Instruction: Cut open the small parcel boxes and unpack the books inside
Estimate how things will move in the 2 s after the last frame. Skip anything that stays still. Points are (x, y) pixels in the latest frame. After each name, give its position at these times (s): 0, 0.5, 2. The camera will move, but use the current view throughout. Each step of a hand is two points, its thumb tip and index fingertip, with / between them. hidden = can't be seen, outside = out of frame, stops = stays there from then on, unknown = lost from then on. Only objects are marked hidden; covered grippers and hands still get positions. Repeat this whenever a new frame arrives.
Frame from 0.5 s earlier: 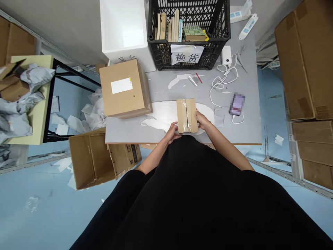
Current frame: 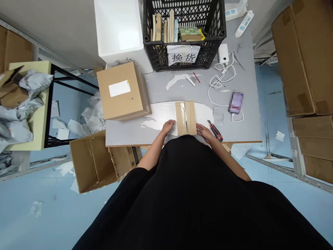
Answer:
left hand: (173, 122)/(176, 122) (175, 103)/(178, 105) unknown
right hand: (196, 131)/(194, 124) (192, 136)/(190, 125) (211, 124)/(211, 119)

